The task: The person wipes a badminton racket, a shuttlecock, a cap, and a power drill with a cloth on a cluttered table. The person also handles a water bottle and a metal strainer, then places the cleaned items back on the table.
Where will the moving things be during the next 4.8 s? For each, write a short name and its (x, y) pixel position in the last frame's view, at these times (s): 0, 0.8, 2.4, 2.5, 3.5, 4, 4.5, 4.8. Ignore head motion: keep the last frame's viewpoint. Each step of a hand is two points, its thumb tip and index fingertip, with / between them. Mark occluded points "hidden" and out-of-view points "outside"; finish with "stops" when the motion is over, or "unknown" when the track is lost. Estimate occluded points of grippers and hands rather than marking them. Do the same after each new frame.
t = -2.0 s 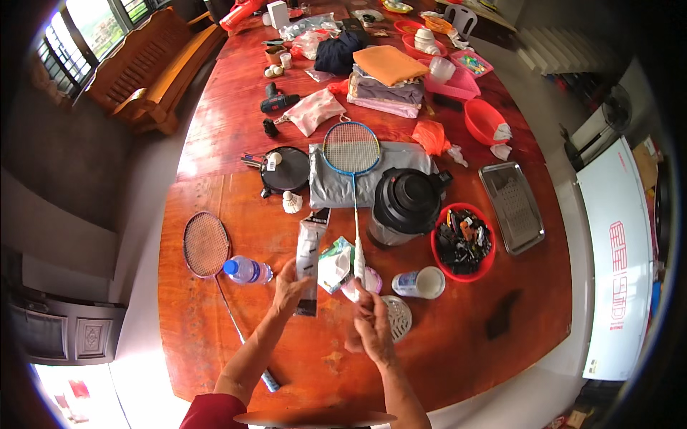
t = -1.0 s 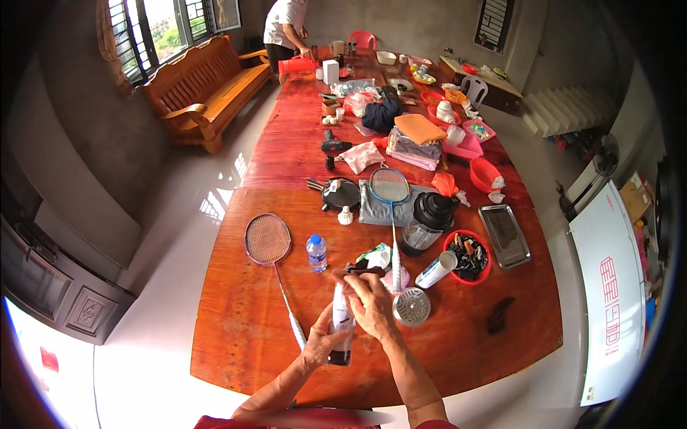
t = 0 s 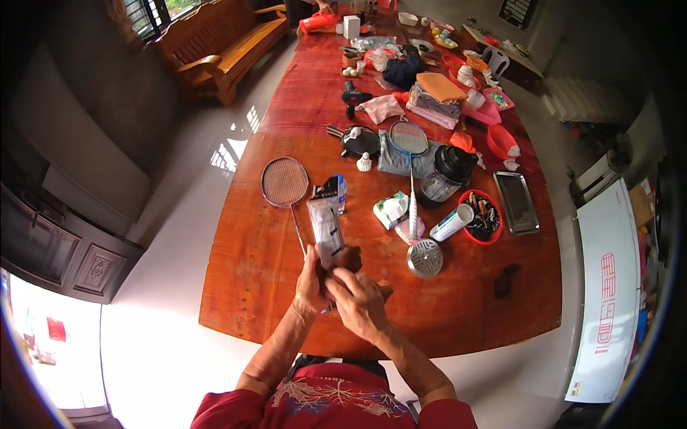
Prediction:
long white and black packet: (326, 236) (329, 255) (316, 262) (316, 263) (337, 299) (331, 269) (370, 250) (370, 241)
brown cloth: (352, 270) (345, 262) (311, 326) (308, 338) (353, 271) (344, 324) (376, 320) (394, 298)
left hand: (310, 248)/(338, 246) (323, 265)/(339, 248) (306, 246)/(325, 235) (305, 245)/(326, 234) (325, 275)/(348, 270) (329, 254)/(330, 245) (366, 267)/(371, 265) (371, 258)/(370, 256)
right hand: (338, 297)/(332, 281) (327, 286)/(322, 264) (319, 349)/(306, 336) (322, 355)/(308, 343) (356, 292)/(356, 269) (330, 333)/(347, 314) (379, 301)/(378, 299) (391, 290)/(396, 280)

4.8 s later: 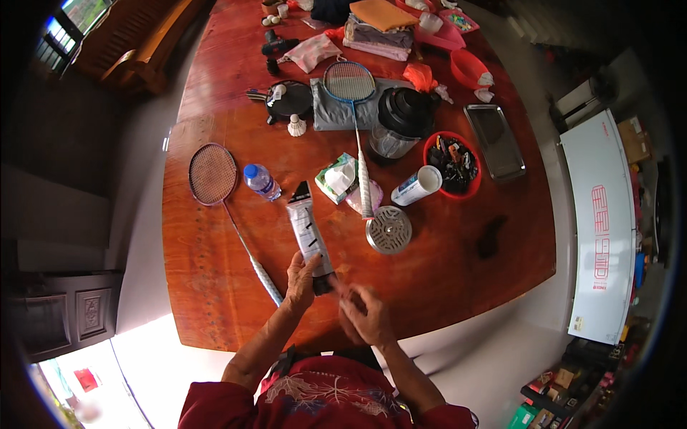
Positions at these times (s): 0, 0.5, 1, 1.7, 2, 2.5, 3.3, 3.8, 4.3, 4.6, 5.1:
long white and black packet: (310, 238) (311, 212) (330, 167) (333, 157) stops
brown cloth: (348, 311) (334, 310) (349, 301) (356, 303) (358, 305) (402, 283) (411, 277) (380, 270) (306, 358) (346, 308) (306, 319)
round perforated metal strainer: (389, 230) (389, 230) (389, 230) (389, 230) (389, 230) (389, 229) (391, 268) (359, 308) (310, 316) (305, 351) (303, 373)
left hand: (318, 257)/(317, 252) (316, 227)/(308, 220) (330, 177)/(320, 169) (327, 177)/(312, 169) (310, 229)/(298, 224) (370, 240)/(360, 239) (368, 275)/(370, 262) (333, 304)/(338, 276) (294, 311)/(295, 282) (298, 336)/(292, 288) (293, 354)/(292, 311)
right hand: (342, 303)/(347, 289) (337, 316)/(339, 305) (348, 309)/(353, 300) (354, 310)/(360, 299) (356, 313)/(361, 301) (409, 271)/(409, 269) (416, 262)/(418, 250) (387, 291)/(384, 272) (329, 365)/(315, 351) (326, 314)/(321, 291) (319, 340)/(304, 324)

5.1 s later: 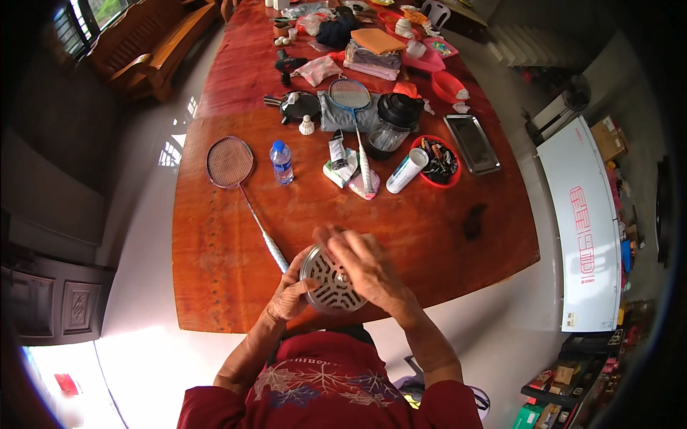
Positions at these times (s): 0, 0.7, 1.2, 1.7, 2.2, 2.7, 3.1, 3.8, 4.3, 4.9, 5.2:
brown cloth: (335, 238) (354, 249) (351, 266) (321, 291) (346, 245) (304, 263) (339, 231) (324, 226) (338, 230) (323, 288) (356, 236)
round perforated metal strainer: (338, 277) (348, 258) (313, 250) (306, 237) (321, 261) (338, 286) (324, 258) (339, 261) (315, 236) (325, 225) (341, 261)
left hand: (318, 285)/(316, 247) (304, 261)/(313, 238) (282, 251)/(293, 237) (276, 244)/(295, 234) (281, 253)/(293, 241) (309, 283)/(300, 249) (288, 255)/(285, 235) (308, 251)/(299, 218) (278, 226)/(277, 223) (283, 220)/(303, 218) (293, 250)/(310, 247)
right hand: (345, 262)/(334, 240) (326, 271)/(324, 244) (357, 278)/(355, 257) (341, 300)/(335, 281) (355, 239)/(348, 229) (296, 251)/(283, 248) (342, 240)/(338, 222) (318, 248)/(307, 214) (341, 214)/(337, 205) (326, 276)/(320, 264) (381, 241)/(353, 218)

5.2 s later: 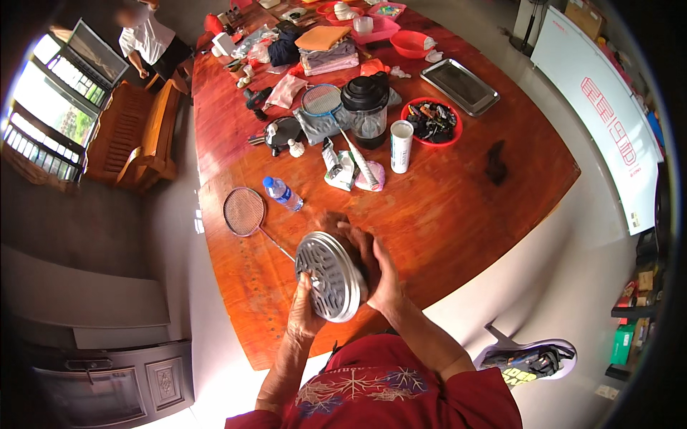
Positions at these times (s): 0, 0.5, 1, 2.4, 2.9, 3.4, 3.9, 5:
brown cloth: (349, 242) (338, 304) (341, 251) (353, 232) (346, 247) (336, 303) (330, 247) (447, 269)
round perforated metal strainer: (327, 277) (301, 258) (342, 295) (336, 266) (311, 259) (313, 237) (324, 239) (399, 214)
left hand: (302, 275)/(322, 264) (274, 263)/(294, 250) (324, 290)/(307, 255) (299, 262)/(301, 232) (288, 251)/(295, 249) (292, 249)/(297, 241) (302, 257)/(321, 244) (389, 224)/(388, 228)
right hand: (374, 238)/(342, 226) (342, 268)/(321, 268) (342, 246)/(328, 244) (345, 252)/(337, 225) (348, 214)/(326, 222) (330, 286)/(329, 279) (327, 293)/(325, 270) (456, 260)/(446, 256)

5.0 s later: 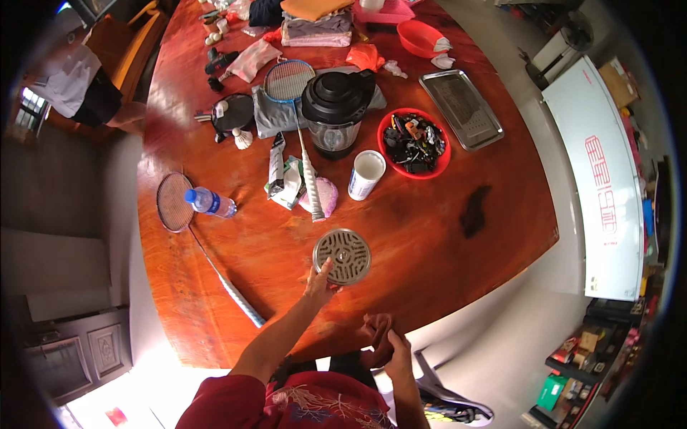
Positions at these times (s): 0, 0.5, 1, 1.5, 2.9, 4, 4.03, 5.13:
brown cloth: (378, 337) (372, 328) (357, 315) (349, 312) (218, 303) (171, 353) (163, 357) (213, 371)
round perforated metal strainer: (341, 256) (353, 224) stops
water bottle with blue cap: (210, 203) (210, 203) (210, 203) (209, 203) (156, 325) (177, 362) (180, 363) (232, 388)
left hand: (329, 258)/(328, 258) (349, 231)/(340, 236) (315, 241)/(309, 245) (229, 202)/(212, 203) (200, 339)/(184, 293) (227, 385)/(204, 320) (230, 388)/(208, 323) (252, 388)/(218, 347)
right hand: (391, 331)/(382, 320) (388, 324)/(382, 316) (371, 310)/(365, 301) (361, 309)/(355, 298) (226, 328)/(225, 295) (189, 388)/(176, 337) (182, 390)/(167, 336) (185, 370)/(199, 360)

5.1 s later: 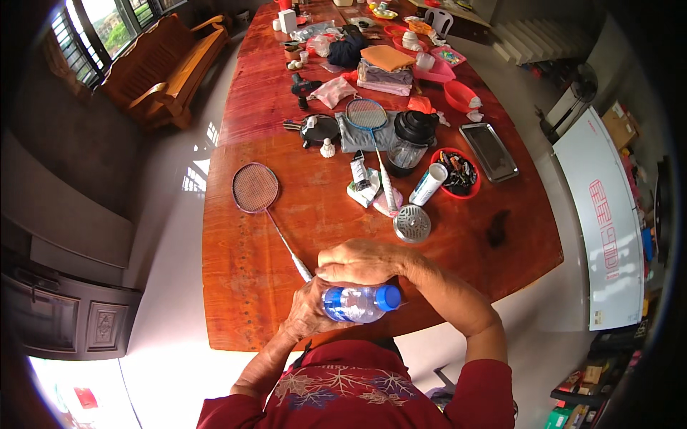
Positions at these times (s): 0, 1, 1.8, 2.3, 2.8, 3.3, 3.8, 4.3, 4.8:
brown cloth: (349, 279) (342, 328) (424, 279) (455, 256) (458, 230) (457, 233) (463, 234) (311, 213) (315, 212)
water bottle with blue cap: (356, 302) (326, 267) (395, 287) (434, 223) (443, 200) (443, 206) stops
pink badminton racket: (269, 217) (269, 217) (269, 217) (269, 217) (270, 218) (267, 220) (263, 202) (319, 165) (341, 171)
left hand: (355, 321)/(338, 274) (354, 285)/(316, 251) (397, 314)/(386, 279) (343, 279)/(327, 264) (318, 284)/(299, 280) (310, 287)/(297, 284) (305, 269)/(303, 278) (343, 289)/(332, 284) (332, 307)/(319, 301)
right hand: (324, 275)/(328, 276) (343, 304)/(334, 306) (407, 296)/(413, 271) (451, 236)/(457, 221) (457, 206)/(464, 197) (458, 210)/(465, 204) (472, 214)/(480, 210) (310, 217)/(323, 191) (312, 196)/(313, 192)

